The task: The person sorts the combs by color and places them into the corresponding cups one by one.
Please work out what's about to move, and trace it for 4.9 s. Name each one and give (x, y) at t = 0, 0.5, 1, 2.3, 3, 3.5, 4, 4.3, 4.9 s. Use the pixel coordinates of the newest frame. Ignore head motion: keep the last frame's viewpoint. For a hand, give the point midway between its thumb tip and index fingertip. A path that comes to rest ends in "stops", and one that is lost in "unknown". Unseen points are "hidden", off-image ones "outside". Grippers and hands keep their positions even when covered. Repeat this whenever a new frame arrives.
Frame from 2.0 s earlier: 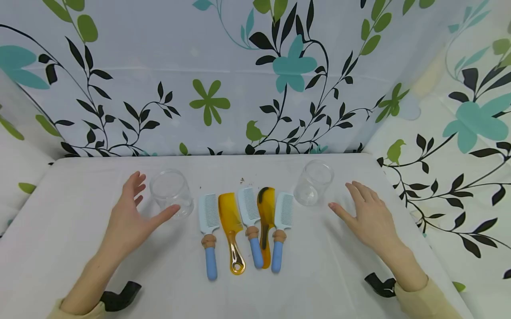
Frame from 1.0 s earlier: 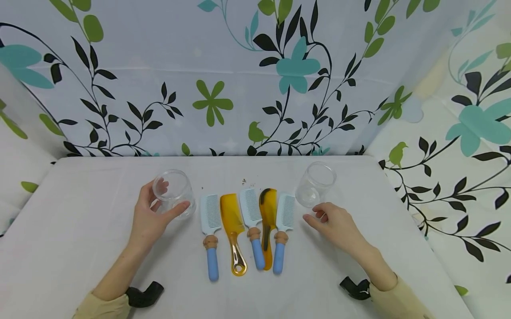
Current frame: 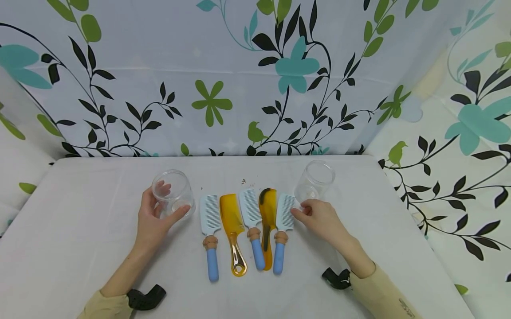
right hand: (292, 209) (284, 212) (282, 212) (280, 206) (278, 207) (276, 211) (276, 210) (276, 210) (275, 204)

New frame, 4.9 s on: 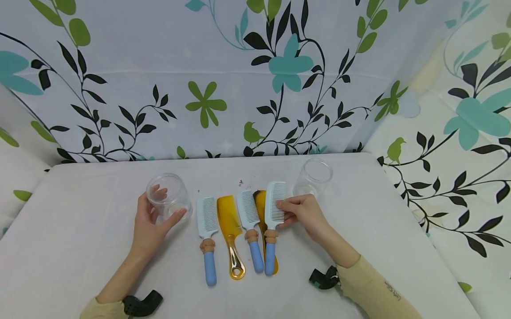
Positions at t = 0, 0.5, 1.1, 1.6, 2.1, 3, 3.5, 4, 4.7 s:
light blue comb with blue handle: (272, 226) (266, 219) (258, 209) (251, 202) (243, 197) (232, 191) (230, 190) (227, 188) (220, 178)
right hand: (272, 205) (267, 195) (261, 186) (255, 180) (249, 175) (240, 172) (238, 173) (237, 172) (233, 166)

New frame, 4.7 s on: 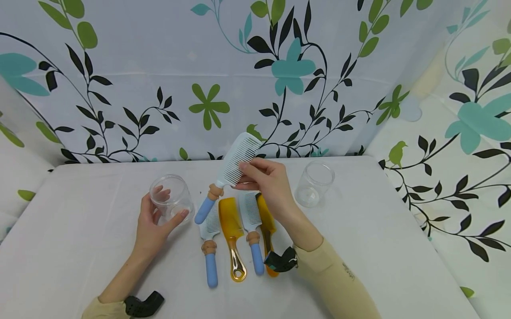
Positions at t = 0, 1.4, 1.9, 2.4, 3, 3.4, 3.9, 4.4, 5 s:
light blue comb with blue handle: (223, 179) (206, 158) (198, 160) (190, 169) (185, 174) (180, 177) (177, 181) (177, 180) (160, 190)
right hand: (236, 167) (219, 150) (208, 157) (198, 167) (192, 169) (186, 174) (183, 177) (182, 180) (174, 189)

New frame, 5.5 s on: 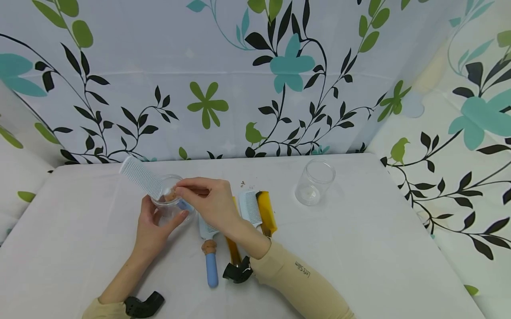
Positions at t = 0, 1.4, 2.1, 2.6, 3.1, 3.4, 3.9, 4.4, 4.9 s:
right hand: (174, 189) (201, 193) (213, 194) (224, 198) (237, 200) (239, 201) (242, 207) (239, 212) (239, 213)

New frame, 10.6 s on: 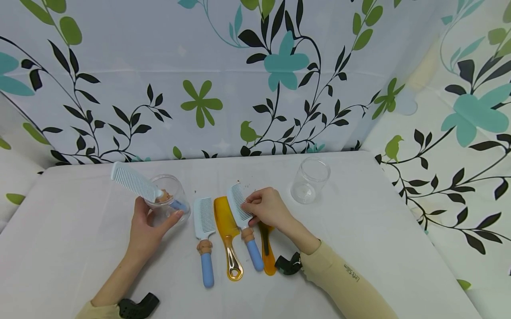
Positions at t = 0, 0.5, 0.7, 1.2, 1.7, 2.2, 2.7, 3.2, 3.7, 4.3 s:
light blue comb with blue handle: (244, 227) (242, 225) (242, 225) (241, 222) (239, 219) (239, 217) (238, 216) (237, 214) (236, 211) (235, 210)
right hand: (239, 207) (238, 205) (238, 205) (237, 202) (237, 199) (238, 198) (238, 197) (237, 196) stops

